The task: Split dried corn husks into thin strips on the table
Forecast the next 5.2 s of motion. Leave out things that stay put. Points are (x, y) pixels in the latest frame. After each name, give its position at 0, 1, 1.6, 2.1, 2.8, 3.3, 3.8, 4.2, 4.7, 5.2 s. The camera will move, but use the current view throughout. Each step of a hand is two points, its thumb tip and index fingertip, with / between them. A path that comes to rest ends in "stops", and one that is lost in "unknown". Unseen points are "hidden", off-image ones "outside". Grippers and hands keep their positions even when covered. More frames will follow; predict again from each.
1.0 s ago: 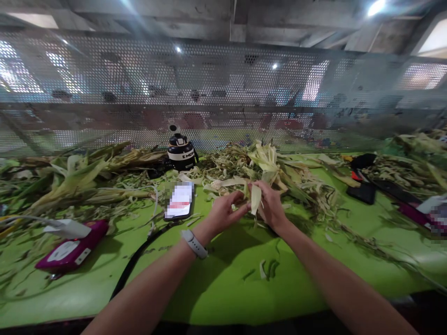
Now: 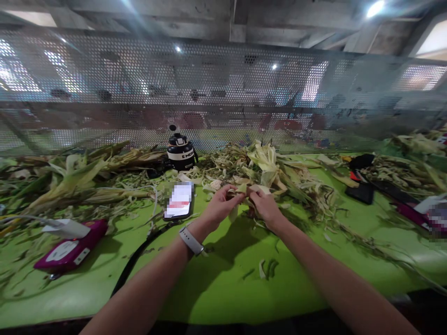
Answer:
pale corn husk strip: (242, 193) (243, 201) (236, 210) (243, 198) (246, 195) (243, 195) (244, 194) (245, 197) (243, 197) (243, 201)
left hand: (247, 195)/(241, 193) (236, 185)/(228, 195) (238, 190)/(228, 199) (244, 199)/(239, 208) (240, 194)/(234, 201) (244, 197)/(230, 205) (245, 198)/(235, 203) (245, 201)/(238, 196) (249, 204)/(243, 198) (246, 200)/(247, 196)
right hand: (246, 189)/(248, 198) (253, 185)/(249, 199) (238, 205)/(231, 204) (249, 187)/(254, 200) (260, 189)/(252, 181) (256, 186)/(253, 195) (247, 190)/(251, 195) (246, 193)/(251, 200) (244, 193)/(248, 199) (243, 192)/(249, 189)

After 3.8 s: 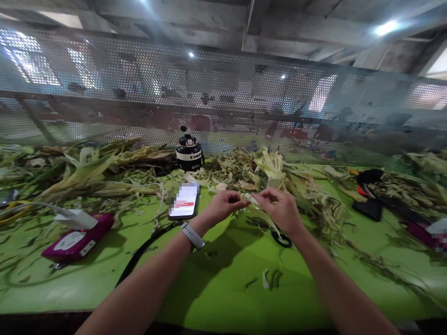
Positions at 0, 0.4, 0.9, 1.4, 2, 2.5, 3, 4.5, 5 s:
pale corn husk strip: (251, 199) (251, 203) (250, 202) (249, 207) (247, 204) (249, 203) (249, 203) (247, 209) (248, 207)
left hand: (251, 203)/(241, 208) (252, 207)/(244, 201) (256, 210)/(249, 204) (253, 206)/(254, 202) (251, 198)/(249, 201) (252, 198)/(251, 200) (250, 198)/(250, 199) (248, 206)/(249, 203) (246, 208)/(247, 207)
right hand: (255, 196)/(257, 201) (253, 199)/(257, 206) (251, 199)/(254, 205) (250, 197)/(256, 195) (248, 204)/(251, 201) (250, 202)/(251, 200) (253, 201)/(250, 201) (253, 200)/(252, 197) (262, 202)/(256, 197)

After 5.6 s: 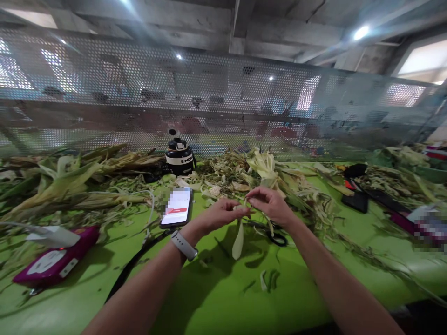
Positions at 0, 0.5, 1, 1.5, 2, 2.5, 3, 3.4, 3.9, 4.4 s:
pale corn husk strip: (242, 218) (241, 206) (240, 202) (239, 202) (239, 202) (245, 199) (241, 200) (245, 203) stops
left hand: (250, 210)/(242, 222) (244, 201)/(240, 209) (242, 198)/(232, 204) (235, 190)/(236, 202) (241, 199)/(239, 205) (246, 198)/(247, 213) (242, 199)/(242, 201) (249, 204)/(246, 204) (254, 202)/(252, 215) (253, 204)/(246, 215)
right hand: (250, 201)/(248, 199) (254, 202)/(252, 198) (242, 207)/(245, 215) (244, 205)/(247, 201) (244, 201)/(245, 209) (248, 199)/(250, 205) (246, 203)/(247, 204) (248, 194)/(247, 200) (253, 190)/(253, 199) (250, 192)/(249, 192)

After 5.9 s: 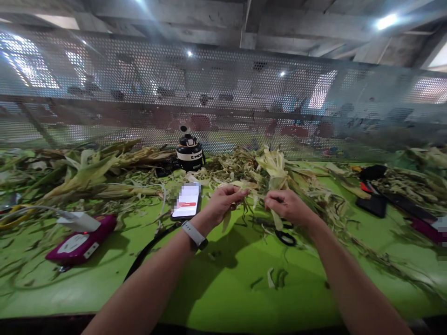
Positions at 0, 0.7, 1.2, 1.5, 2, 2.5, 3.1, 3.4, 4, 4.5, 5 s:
pale corn husk strip: (254, 196) (251, 198) (254, 205) (257, 212) (257, 206) (252, 201) (256, 204) (253, 204) (255, 205) (254, 201) (253, 205)
left hand: (249, 192)/(240, 199) (254, 195)/(247, 206) (260, 203)/(256, 213) (267, 208)/(255, 226) (255, 206)/(257, 210) (251, 199)/(248, 192) (251, 203)/(249, 197) (253, 196)/(251, 203) (257, 200)/(255, 203) (254, 198)/(253, 200) (256, 197)/(250, 207)
right hand: (266, 202)/(269, 211) (257, 199)/(249, 188) (263, 193)/(261, 197) (254, 198)/(255, 205) (258, 193)/(258, 198) (251, 206)/(254, 207) (258, 200)/(258, 197) (257, 201)/(257, 195) (255, 202)/(255, 196) (254, 203)/(255, 192) (257, 199)/(258, 202)

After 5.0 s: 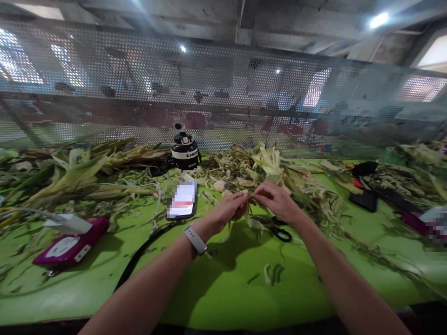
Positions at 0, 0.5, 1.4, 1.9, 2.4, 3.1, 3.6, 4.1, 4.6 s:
left hand: (252, 195)/(247, 205) (255, 201)/(251, 210) (260, 208)/(248, 220) (248, 194)/(245, 192) (251, 197)/(248, 194) (246, 191)/(244, 187) (258, 203)/(252, 207) (237, 188)/(236, 191) (245, 184)/(244, 203)
right hand: (254, 196)/(254, 199) (254, 195)/(254, 199) (252, 193)/(254, 196) (260, 193)/(260, 195) (255, 206)/(251, 210) (257, 208)/(253, 210) (256, 198)/(253, 199) (258, 195)/(258, 199) (255, 191)/(254, 194)

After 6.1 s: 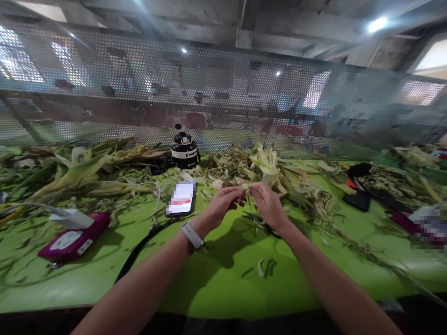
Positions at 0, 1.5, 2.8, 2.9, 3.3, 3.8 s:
pale corn husk strip: (246, 191) (249, 201) (254, 187) (255, 188) (256, 187) (251, 187)
left hand: (246, 191)/(245, 198) (244, 189)/(240, 196) (252, 198)/(248, 189) (250, 200)/(245, 186) (251, 195)/(241, 189) (245, 198)/(240, 194)
right hand: (251, 187)/(251, 193) (247, 196)/(239, 192) (249, 191)/(252, 192) (248, 192)/(251, 193) (250, 188)/(252, 190) (247, 190)/(247, 192)

